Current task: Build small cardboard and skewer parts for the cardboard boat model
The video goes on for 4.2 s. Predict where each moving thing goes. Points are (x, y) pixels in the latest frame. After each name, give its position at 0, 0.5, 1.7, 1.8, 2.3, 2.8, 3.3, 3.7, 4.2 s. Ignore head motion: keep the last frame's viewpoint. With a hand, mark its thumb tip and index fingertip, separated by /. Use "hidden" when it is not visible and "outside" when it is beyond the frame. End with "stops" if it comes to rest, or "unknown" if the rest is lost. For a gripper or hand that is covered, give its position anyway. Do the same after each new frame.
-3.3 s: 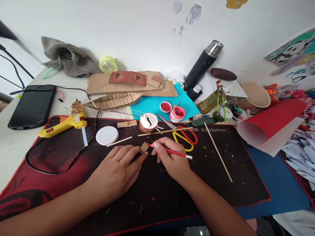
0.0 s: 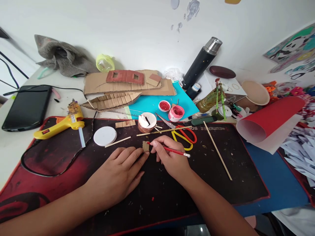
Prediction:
red pencil: (168, 149) (168, 149) (173, 147) (176, 146) (175, 147) stops
small cardboard piece: (146, 146) (146, 146) (153, 145) stops
left hand: (142, 168)/(150, 154) (142, 168)/(149, 154) (143, 169)/(151, 153) (144, 169)/(151, 154) (147, 175)/(154, 156) stops
right hand: (154, 142)/(152, 149) (153, 142)/(152, 150) (160, 138)/(156, 142) (162, 137)/(158, 141) (160, 138)/(157, 143) (160, 141)/(157, 149) stops

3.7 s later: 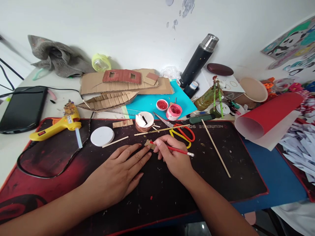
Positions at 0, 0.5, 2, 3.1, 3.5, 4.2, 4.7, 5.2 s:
red pencil: (171, 149) (171, 148) (172, 147) (171, 155) (173, 164) (173, 169) (165, 174) (209, 136)
small cardboard piece: (150, 144) (150, 145) (150, 145) (145, 151) (145, 151) (146, 158) (145, 163) (140, 158)
left hand: (144, 173)/(152, 154) (145, 173)/(154, 154) (145, 172)/(152, 154) (132, 155)/(138, 147) (147, 161)/(141, 141) (144, 162)/(146, 152) (143, 162)/(143, 165) (140, 157)/(139, 158)
right hand: (157, 140)/(155, 148) (157, 139)/(155, 147) (158, 139)/(156, 146) (158, 143)/(152, 145) (160, 149)/(153, 149) (155, 157)/(150, 154) (145, 165)/(144, 167) (198, 130)/(192, 127)

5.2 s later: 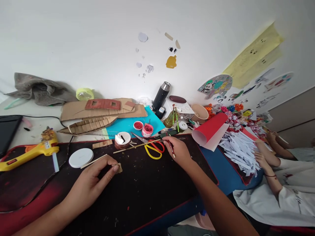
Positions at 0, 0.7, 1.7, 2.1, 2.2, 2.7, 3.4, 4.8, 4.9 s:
small cardboard piece: (119, 168) (122, 171) (145, 155) (141, 163) (133, 159) (106, 160) hidden hidden hidden
red and yellow scissors: (150, 146) (150, 146) (156, 170) (150, 168) (139, 164) (117, 174) (157, 168) stops
brown jar with white top: (123, 140) (123, 140) (123, 140) (123, 140) (123, 140) (123, 140) (123, 140) (121, 138) (121, 131)
left hand: (118, 167)/(117, 170) (121, 170)/(120, 173) (147, 149)/(144, 157) (143, 156)/(142, 163) (135, 152)/(135, 159) (108, 155)/(110, 164) (105, 135)/(102, 130) (125, 142)/(119, 131) (126, 136)/(119, 125)
right hand: (165, 142)/(161, 140) (155, 152)/(153, 145) (159, 180)/(156, 174) (156, 180)/(153, 175) (145, 177)/(141, 171) (110, 192)/(108, 179) (151, 171)/(146, 166) (150, 174)/(144, 170) (150, 174)/(144, 170)

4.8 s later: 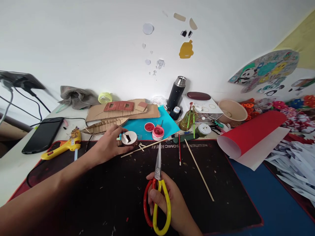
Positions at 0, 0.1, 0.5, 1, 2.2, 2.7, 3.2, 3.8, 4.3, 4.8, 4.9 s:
small cardboard piece: hidden hidden hidden hidden (102, 135) (116, 157) (119, 165) (112, 164) (108, 157) (96, 139) (96, 136)
red and yellow scissors: (157, 184) (158, 183) (158, 181) (155, 183) (125, 156) (138, 144) (134, 146) (139, 141) (135, 149) (135, 150) (129, 153)
brown jar with white top: (129, 140) (129, 133) (136, 122) stops
left hand: (132, 144)/(128, 132) (134, 139)/(128, 126) (139, 128)/(135, 118) (118, 141)/(121, 129) (104, 136)/(106, 136) (119, 150)/(121, 158) (122, 157)/(124, 161) (116, 160)/(124, 161) (113, 160)/(116, 160) (98, 138)/(100, 145) (96, 136)/(98, 141)
right hand: (148, 190)/(147, 180) (148, 190)/(147, 180) (148, 188)/(147, 179) (152, 192)/(143, 180) (123, 165)/(114, 148) (133, 146)/(125, 139) (140, 146)/(122, 143) (152, 139)/(125, 139) (158, 145)/(115, 146) (137, 142)/(122, 147) (127, 148)/(118, 153)

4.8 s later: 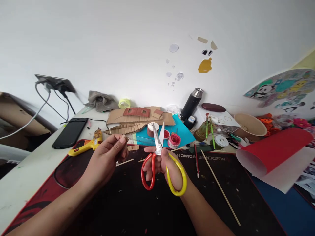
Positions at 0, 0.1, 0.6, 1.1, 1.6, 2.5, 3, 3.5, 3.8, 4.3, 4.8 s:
small cardboard piece: (125, 140) (125, 136) (140, 129) (148, 132) (148, 133) (149, 134) (148, 134) (148, 134) (148, 135) (147, 135) (145, 132)
red and yellow scissors: (159, 154) (153, 157) (154, 157) stops
left hand: (129, 138)/(127, 146) (127, 136)/(125, 142) (139, 133)/(136, 131) (150, 135)/(145, 131) (151, 135)/(146, 132) (152, 137)/(148, 136) (150, 136)/(145, 137) (151, 135)/(145, 136) (152, 137)/(146, 137) (150, 135)/(144, 136) (149, 131)/(143, 133)
right hand: (163, 146)/(144, 150) (154, 151)/(140, 156) (146, 154)/(142, 159) (147, 153)/(146, 160) (146, 153)/(149, 162) (146, 154)/(150, 163) (145, 155)/(148, 162) (146, 155)/(149, 163) (147, 155)/(150, 164) (149, 155)/(154, 165) (146, 155)/(148, 163)

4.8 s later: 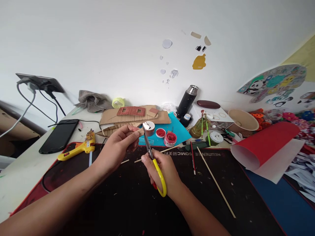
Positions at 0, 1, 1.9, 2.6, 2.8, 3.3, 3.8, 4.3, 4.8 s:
small cardboard piece: (140, 132) (145, 136) (144, 135) (145, 136) (144, 134) (135, 128) (135, 126) (140, 132) (140, 133)
left hand: (143, 131)/(138, 133) (147, 135)/(142, 137) (147, 135)/(141, 135) (148, 136)/(142, 137) (146, 133)/(141, 135) (138, 126)/(134, 130) (137, 125)/(132, 130) (141, 130)/(133, 135) (143, 130)/(133, 136)
right hand: (141, 156)/(145, 164) (142, 155)/(144, 162) (142, 154)/(146, 164) (143, 154)/(147, 165) (142, 154)/(146, 164) (137, 165)/(138, 156) (144, 155)/(140, 157) (140, 158)/(142, 164) (139, 159)/(143, 166)

